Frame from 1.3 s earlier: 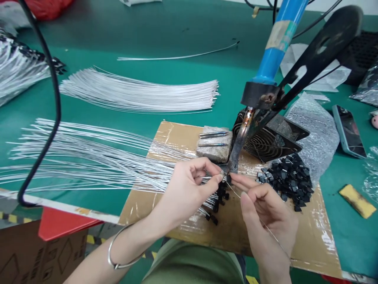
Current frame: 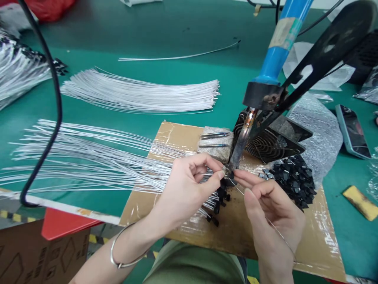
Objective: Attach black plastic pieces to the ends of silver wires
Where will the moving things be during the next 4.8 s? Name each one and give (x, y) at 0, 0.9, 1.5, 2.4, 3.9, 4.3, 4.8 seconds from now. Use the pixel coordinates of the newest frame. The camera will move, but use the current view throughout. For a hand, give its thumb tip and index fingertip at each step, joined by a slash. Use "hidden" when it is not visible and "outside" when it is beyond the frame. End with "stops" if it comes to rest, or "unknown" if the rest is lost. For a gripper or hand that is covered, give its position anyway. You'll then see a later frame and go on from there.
thin solder wire: (265, 218) (263, 219) (262, 219) (262, 219) (256, 224) stops
right hand: (244, 186)/(247, 203) (241, 189)/(245, 203) (242, 189)/(244, 203) (241, 189)/(243, 202) (237, 191)/(239, 203) (236, 191)/(237, 201) (236, 192)/(237, 200)

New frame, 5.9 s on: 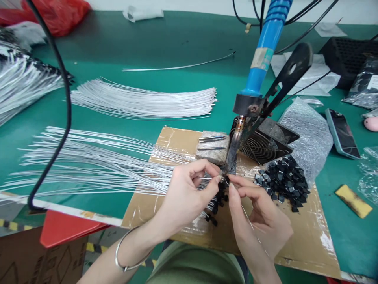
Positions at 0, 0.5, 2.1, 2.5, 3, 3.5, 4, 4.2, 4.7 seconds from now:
thin solder wire: (248, 219) (290, 224) hidden (246, 237) (243, 229) (250, 223) (251, 223) (252, 222) (253, 219)
silver wire: (144, 165) (136, 163) hidden hidden hidden hidden hidden hidden hidden
silver wire: hidden hidden (122, 148) (129, 162) (140, 172) stops
left hand: (220, 178)/(218, 183) (209, 178)/(212, 184) (183, 187)/(176, 193) (198, 204)/(190, 211) (221, 204)/(215, 216) (221, 196)/(215, 206) (222, 199)/(218, 210) (221, 200)/(217, 212) (221, 202)/(215, 215)
right hand: (231, 188)/(231, 197) (270, 188)/(273, 194) unknown

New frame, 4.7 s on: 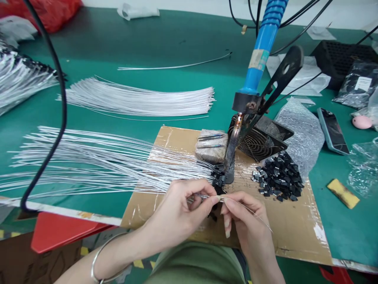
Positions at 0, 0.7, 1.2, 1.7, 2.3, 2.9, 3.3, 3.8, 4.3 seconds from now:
left hand: (220, 197)/(215, 210) (218, 195)/(216, 205) (216, 192)/(216, 203) (216, 189)/(216, 198) (217, 190)/(217, 201) (217, 194)/(219, 206) stops
right hand: (227, 199)/(222, 204) (226, 196)/(219, 199) (227, 193)/(220, 197) (224, 194)/(219, 192) (225, 193)/(221, 196) (227, 196)/(224, 203) (227, 196)/(223, 203) (227, 193)/(222, 196) (230, 193)/(224, 200)

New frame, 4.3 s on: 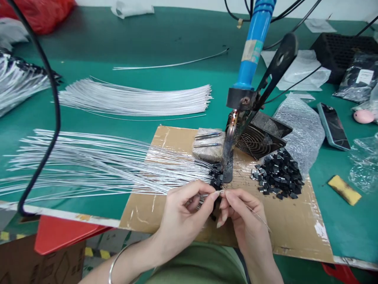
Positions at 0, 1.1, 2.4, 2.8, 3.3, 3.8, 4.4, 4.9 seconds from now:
thin solder wire: (252, 210) (293, 218) (258, 214) (258, 214) (254, 214) (251, 210) (252, 205) (253, 204)
silver wire: (141, 171) (140, 169) (143, 170) (143, 170) (145, 167) (144, 160) stops
small black plastic piece: hidden (262, 191) (221, 193) (221, 192) (221, 187) (221, 176) (221, 170) (221, 169)
left hand: (213, 193)/(215, 203) (215, 189)/(216, 193) (219, 192)/(217, 196) (219, 193)/(217, 198) (219, 186)/(217, 191) (218, 175)/(215, 180) (218, 169)/(215, 174) (218, 168)/(215, 174)
right hand: (228, 193)/(222, 200) (268, 190)/(263, 191) (226, 189)/(224, 190) (225, 189)/(223, 190) (248, 191)/(238, 183) (235, 185)/(236, 199) (233, 183)/(236, 195) (234, 183)/(237, 195)

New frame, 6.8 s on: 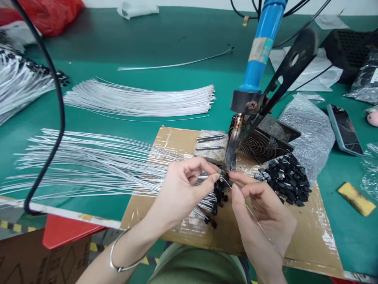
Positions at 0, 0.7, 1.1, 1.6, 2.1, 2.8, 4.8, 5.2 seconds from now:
thin solder wire: (254, 219) (253, 219) (252, 220) (249, 222) (247, 223) (247, 222) (316, 210) (313, 208)
left hand: (219, 176)/(217, 180) (220, 177)/(217, 181) (219, 176)/(217, 181) (220, 178)/(217, 183) (219, 178)/(217, 182) (219, 178)/(218, 183) (187, 120)/(189, 115) (187, 117)/(187, 120)
right hand: (234, 187)/(237, 201) (234, 188)/(236, 201) (232, 188)/(234, 200) (232, 189)/(232, 200) (231, 189)/(230, 198) (230, 188)/(229, 195) (329, 201)/(310, 204) (324, 200)/(303, 202)

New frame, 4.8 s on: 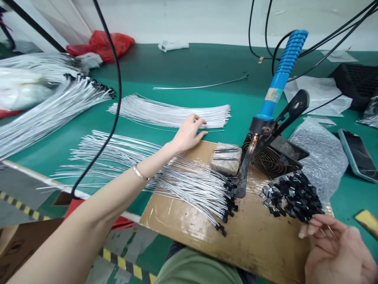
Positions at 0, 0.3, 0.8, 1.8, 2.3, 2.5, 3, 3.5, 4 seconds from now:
thin solder wire: (328, 230) (324, 227) (323, 228) (301, 230) (275, 243) (250, 242) (247, 243) (273, 232) (260, 233)
silver wire: hidden (160, 129) (154, 130) (155, 132) (153, 158) (153, 163) (158, 166) (163, 170) (167, 169)
left hand: (205, 132)/(207, 129) (205, 130)/(205, 133) (201, 119)/(201, 120) (204, 117)/(203, 121) (205, 197)/(193, 200) (211, 206)/(200, 207) (214, 206)/(208, 212) (232, 205)/(223, 213) (233, 202)/(226, 207)
right hand: (340, 222)/(321, 223) (334, 219)/(313, 220) (340, 223)/(313, 219) (311, 220)/(284, 218) (260, 213)/(247, 220) (230, 209)/(223, 220) (230, 213)/(226, 227) (255, 207)/(248, 219) (237, 206)/(231, 203)

